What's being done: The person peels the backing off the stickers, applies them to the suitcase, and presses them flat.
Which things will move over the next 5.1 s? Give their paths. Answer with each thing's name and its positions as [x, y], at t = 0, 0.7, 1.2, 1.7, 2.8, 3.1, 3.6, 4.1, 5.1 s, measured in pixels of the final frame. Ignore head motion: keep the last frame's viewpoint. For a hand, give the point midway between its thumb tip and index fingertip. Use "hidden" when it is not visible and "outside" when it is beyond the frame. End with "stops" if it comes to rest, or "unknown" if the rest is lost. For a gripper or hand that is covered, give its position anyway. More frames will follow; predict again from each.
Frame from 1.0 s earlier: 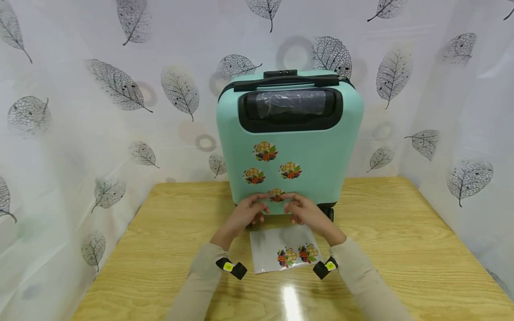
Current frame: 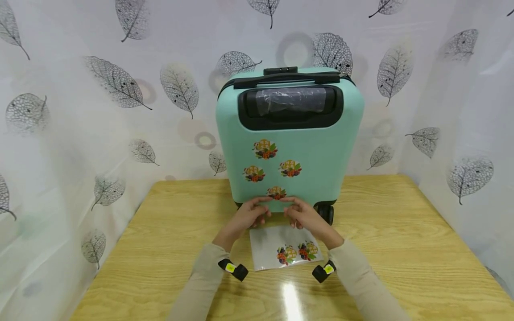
left hand: [269, 203] [270, 202] [272, 195] [275, 204] [260, 226] [263, 241] [262, 256] [265, 256] [267, 256]
right hand: [283, 204] [282, 203] [282, 196] [281, 203] [304, 225] [297, 240] [291, 251] [288, 256] [288, 256]

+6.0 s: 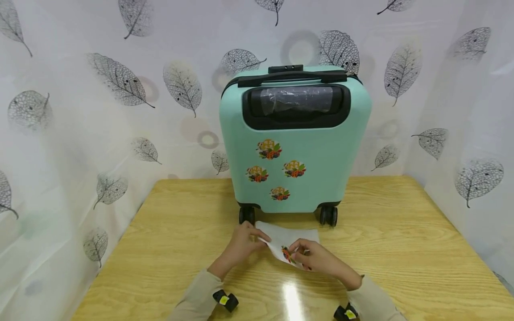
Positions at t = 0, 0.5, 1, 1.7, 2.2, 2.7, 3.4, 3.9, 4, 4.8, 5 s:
colorful fruit sticker: [289, 254] [290, 255] [291, 257] [290, 261] [289, 266] [289, 264] [290, 258] [293, 256] [294, 256] [302, 251] [308, 249]
colorful fruit sticker: [307, 265] [307, 267] [307, 270] [302, 276] [299, 277] hidden hidden hidden [300, 267] [306, 265] [309, 265]
right hand: [290, 255] [289, 256] [288, 258] [287, 261] [284, 259] [284, 261] [286, 258] [292, 258] [293, 258] [309, 254] [317, 253]

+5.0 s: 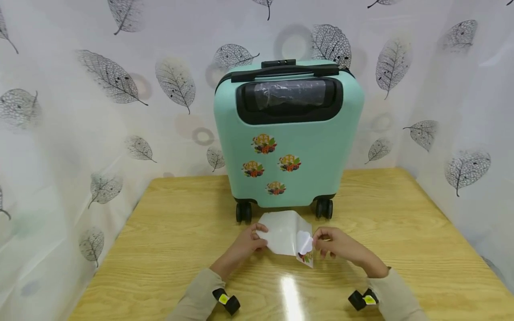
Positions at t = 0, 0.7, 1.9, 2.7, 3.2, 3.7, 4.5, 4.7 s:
colorful fruit sticker: [304, 242] [312, 234] [316, 229] [310, 219] [301, 219] [298, 224] stops
colorful fruit sticker: [305, 258] [311, 252] stops
left hand: [268, 239] [266, 244] [264, 239] [282, 222] [291, 221] stops
right hand: [314, 245] [325, 239] [327, 232] [318, 218] [308, 218] [300, 223] [296, 229] [296, 228]

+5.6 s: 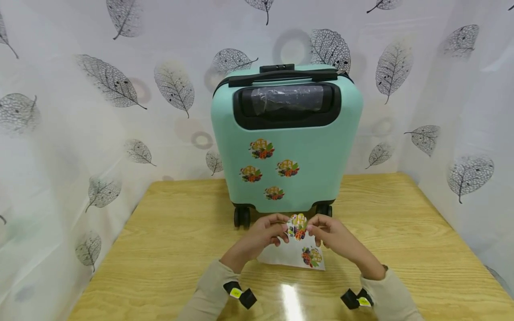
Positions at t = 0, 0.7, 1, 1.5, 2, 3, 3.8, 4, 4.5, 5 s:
colorful fruit sticker: [297, 226] [298, 226] [299, 221] [302, 207] [305, 196] [303, 187] stops
left hand: [290, 225] [288, 226] [288, 222] [291, 208] [293, 200] [292, 193] [291, 193] [290, 192] [299, 189] [298, 194]
right hand: [307, 229] [310, 229] [311, 224] [313, 211] [315, 202] [313, 195] [313, 193] [313, 193] [308, 189] [305, 192]

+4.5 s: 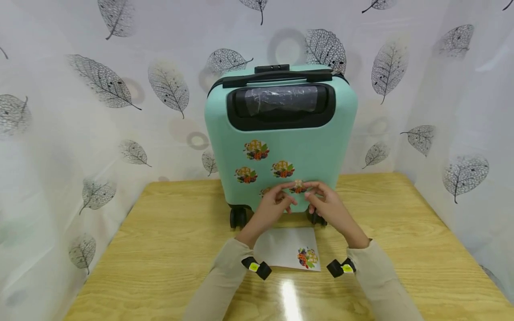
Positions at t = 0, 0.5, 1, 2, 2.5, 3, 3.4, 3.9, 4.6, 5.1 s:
left hand: [294, 190] [294, 195] [292, 200] [289, 192] [293, 188] [293, 192] [294, 200] [291, 210] [280, 232] [274, 244]
right hand: [303, 190] [301, 193] [298, 200] [304, 191] [303, 185] [303, 190] [301, 199] [304, 207] [309, 233] [307, 245]

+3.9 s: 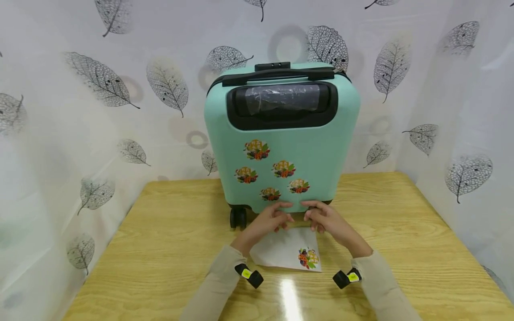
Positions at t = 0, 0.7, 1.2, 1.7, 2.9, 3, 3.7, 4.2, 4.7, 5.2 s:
left hand: [291, 210] [281, 232] [274, 244] [275, 251] [288, 251] [287, 250] stops
right hand: [304, 207] [310, 233] [308, 245] [304, 250] [298, 252] [298, 252] [296, 255] [295, 257] [295, 256] [299, 254]

